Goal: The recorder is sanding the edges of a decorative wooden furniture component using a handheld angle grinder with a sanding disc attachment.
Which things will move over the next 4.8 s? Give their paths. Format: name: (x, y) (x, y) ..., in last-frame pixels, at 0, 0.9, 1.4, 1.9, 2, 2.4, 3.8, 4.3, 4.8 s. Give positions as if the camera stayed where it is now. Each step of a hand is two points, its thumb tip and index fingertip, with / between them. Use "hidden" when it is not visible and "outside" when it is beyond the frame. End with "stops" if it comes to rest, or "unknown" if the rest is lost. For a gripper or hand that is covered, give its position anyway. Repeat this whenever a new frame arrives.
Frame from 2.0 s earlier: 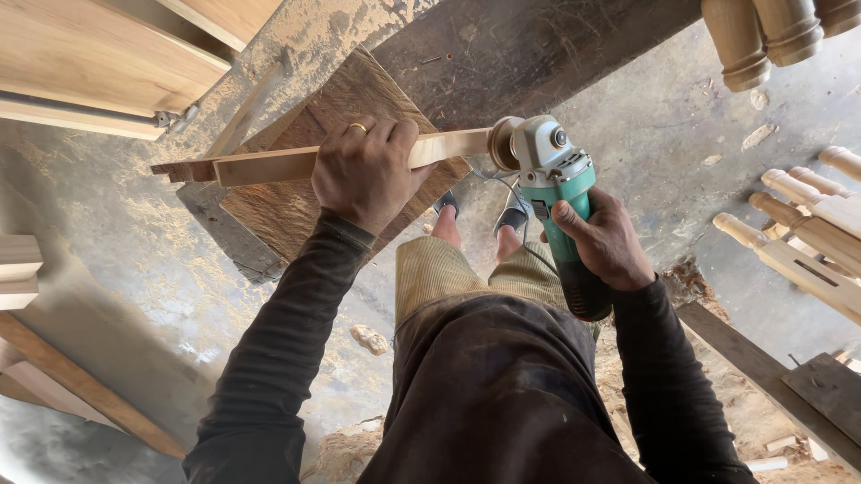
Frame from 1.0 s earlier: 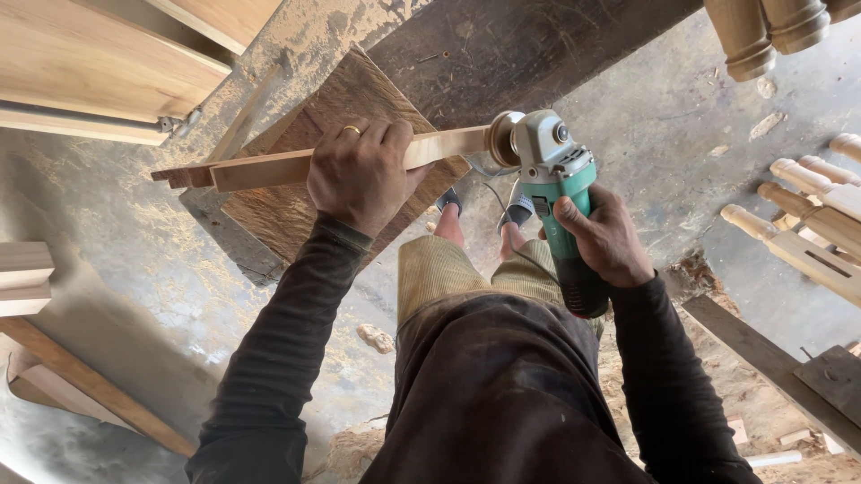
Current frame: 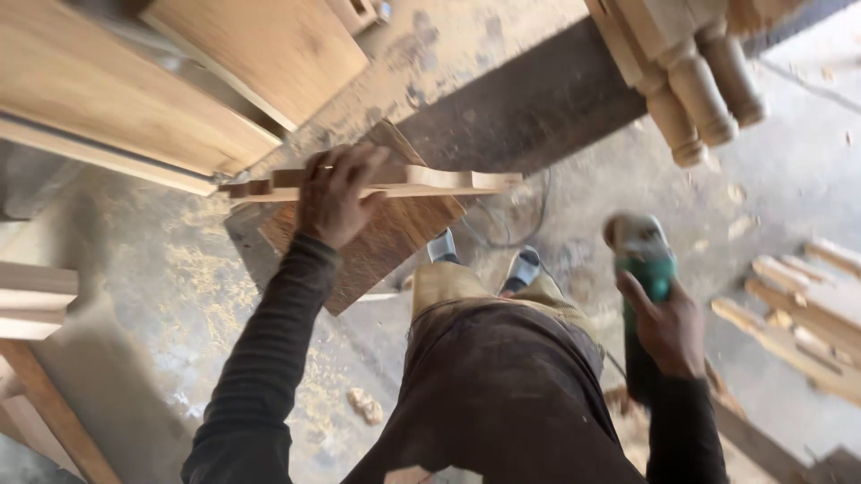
green angle grinder: (646, 280) (496, 258) (399, 243) (353, 237) (369, 228) (429, 184) (455, 164) (428, 195) (396, 288)
scalloped wooden panel: (370, 181) (401, 171) (351, 155) (341, 170) (339, 173) (338, 182) (354, 180) (355, 180) (371, 171)
left hand: (385, 192)/(379, 151) (372, 214)/(350, 202) (338, 202)/(332, 177) (331, 215)/(324, 190) (330, 218)/(322, 192) (328, 226)/(317, 203) (333, 233)/(321, 205) (337, 228)/(324, 202) (348, 230)/(349, 205)

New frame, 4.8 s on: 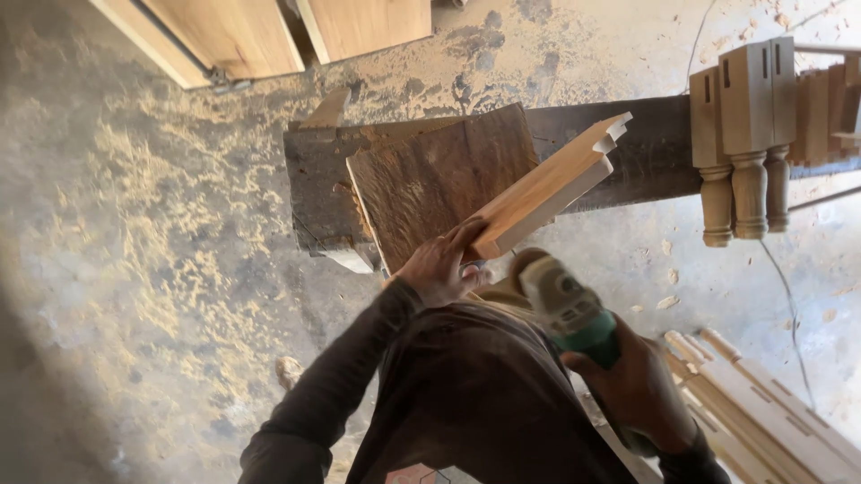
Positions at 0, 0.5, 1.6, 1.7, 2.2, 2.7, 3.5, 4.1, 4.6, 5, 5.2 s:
green angle grinder: (587, 339) (628, 428) (586, 310) (586, 294) (579, 230) (576, 231) (569, 228) (569, 228) (560, 229) (577, 280) (579, 318)
scalloped wooden panel: (518, 208) (506, 215) (472, 163) (468, 165) (476, 158) (474, 159) (469, 161) (463, 162) (463, 161) (449, 181) (446, 187)
left hand: (473, 258)/(483, 235) (506, 209)/(521, 224) (488, 181)/(477, 157) (487, 181)/(474, 160) (484, 175)/(480, 155) (481, 178)/(479, 154) (476, 181)/(476, 153) (469, 183)/(465, 157) (470, 179)/(468, 152) (453, 207)/(480, 182) (459, 250)/(487, 221)
right hand: (568, 353)/(586, 324) (625, 426)/(618, 416) (585, 310)/(580, 305) (582, 292)/(578, 286) (575, 231)/(562, 227) (579, 235)/(565, 230) (576, 227)/(557, 240) (566, 236)/(554, 229) (561, 235)/(547, 233) (568, 278)/(566, 276) (563, 316)/(567, 305)

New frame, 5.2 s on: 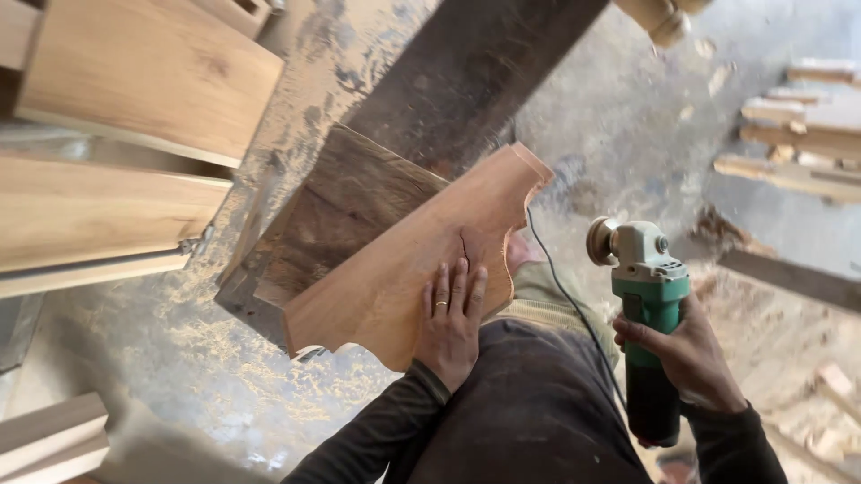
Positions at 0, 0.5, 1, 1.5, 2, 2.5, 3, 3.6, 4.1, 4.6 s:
green angle grinder: (650, 309) (613, 311) (580, 280) (574, 297) (569, 298) (568, 297) (549, 328) (547, 317) (584, 273) (575, 290)
scalloped wooden panel: (420, 265) (474, 205) (491, 198) (490, 199) (487, 204) (491, 204) (494, 200) (501, 195) (506, 190) (506, 189)
left hand: (471, 311)/(478, 269) (505, 259)/(500, 211) (506, 192)/(485, 138) (506, 192)/(485, 137) (504, 195)/(486, 140) (508, 190)/(492, 138) (514, 185)/(496, 132) (517, 179)/(501, 126) (521, 177)/(511, 122) (522, 174)/(509, 122)
right hand: (620, 325)/(634, 290) (607, 320)/(599, 297) (585, 273)/(567, 263) (574, 297)/(562, 278) (569, 299)/(558, 277) (566, 299)/(558, 277) (545, 329)/(541, 310) (548, 318)/(543, 298) (591, 277)/(567, 255) (577, 295)/(562, 272)

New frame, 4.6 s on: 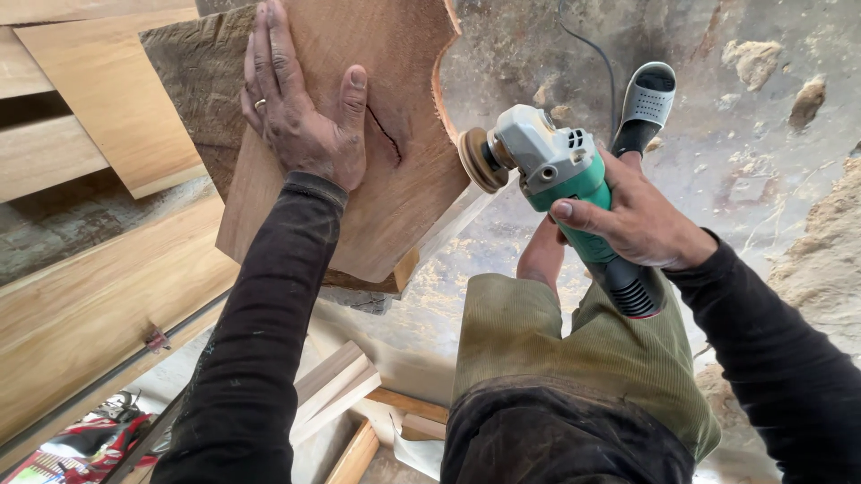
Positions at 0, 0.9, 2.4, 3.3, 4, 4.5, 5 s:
green angle grinder: (572, 195) (570, 229) (568, 224) (561, 143) (573, 133) (562, 138) (573, 166)
left hand: (362, 73)/(274, 19) (354, 69)/(266, 8) (352, 61)/(264, 2) (354, 70)/(263, 15) stops
right hand: (559, 210)/(550, 168) (560, 242)/(560, 205) (560, 230)/(551, 208) (549, 160)/(533, 119) (559, 149)/(547, 107) (545, 157)/(534, 108) (560, 181)/(545, 140)

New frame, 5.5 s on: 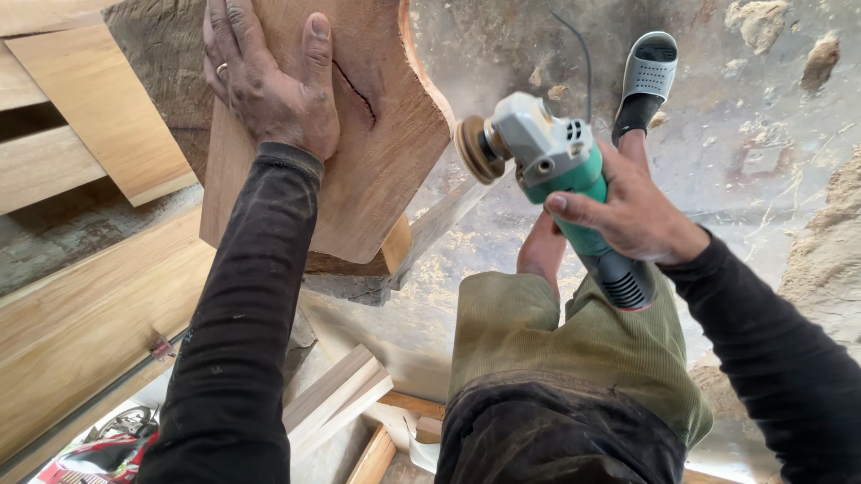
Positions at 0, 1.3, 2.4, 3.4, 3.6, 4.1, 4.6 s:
green angle grinder: (569, 188) (563, 128) (565, 105) (553, 208) (554, 207) (558, 182) (550, 214)
right hand: (554, 204)/(546, 155) (553, 142)/(539, 103) (550, 125)/(542, 90) (536, 224)/(541, 169) (538, 222)/(551, 168) (540, 199)/(544, 158) (534, 228)/(543, 185)

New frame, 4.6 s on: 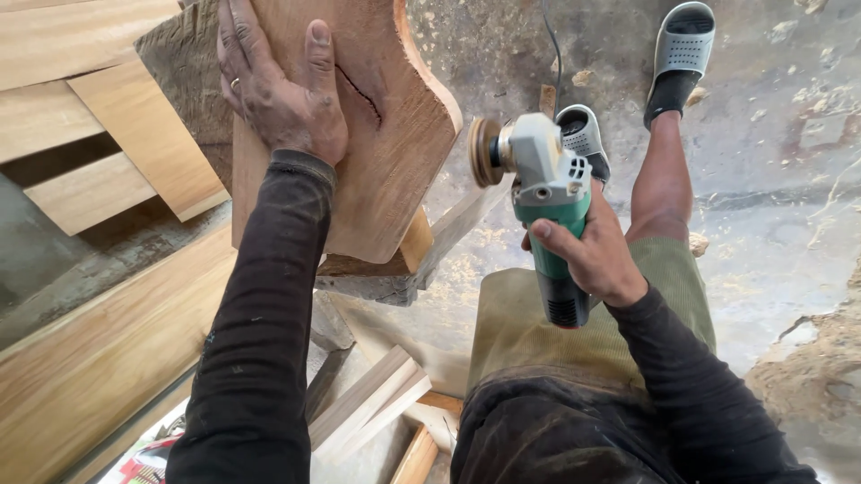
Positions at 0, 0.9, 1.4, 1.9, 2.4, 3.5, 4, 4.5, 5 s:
green angle grinder: (552, 215) (573, 112) (580, 47) (592, 34) (599, 48) (588, 19) (572, 32) (600, 56) (574, 38)
scalloped wooden panel: (336, 81) (320, 49) (349, 19) (363, 23) (365, 33) (366, 29) stops
left hand: (324, 36)/outside outside outside outside (380, 2)/outside outside outside stops
right hand: (535, 229)/(544, 186) (557, 104)/(556, 89) (567, 55)/(556, 13) (577, 45)/(571, 14) (582, 54)/(576, 34) (573, 21)/(565, 30) (554, 30)/(551, 35) (578, 62)/(573, 47) (555, 43)/(553, 41)

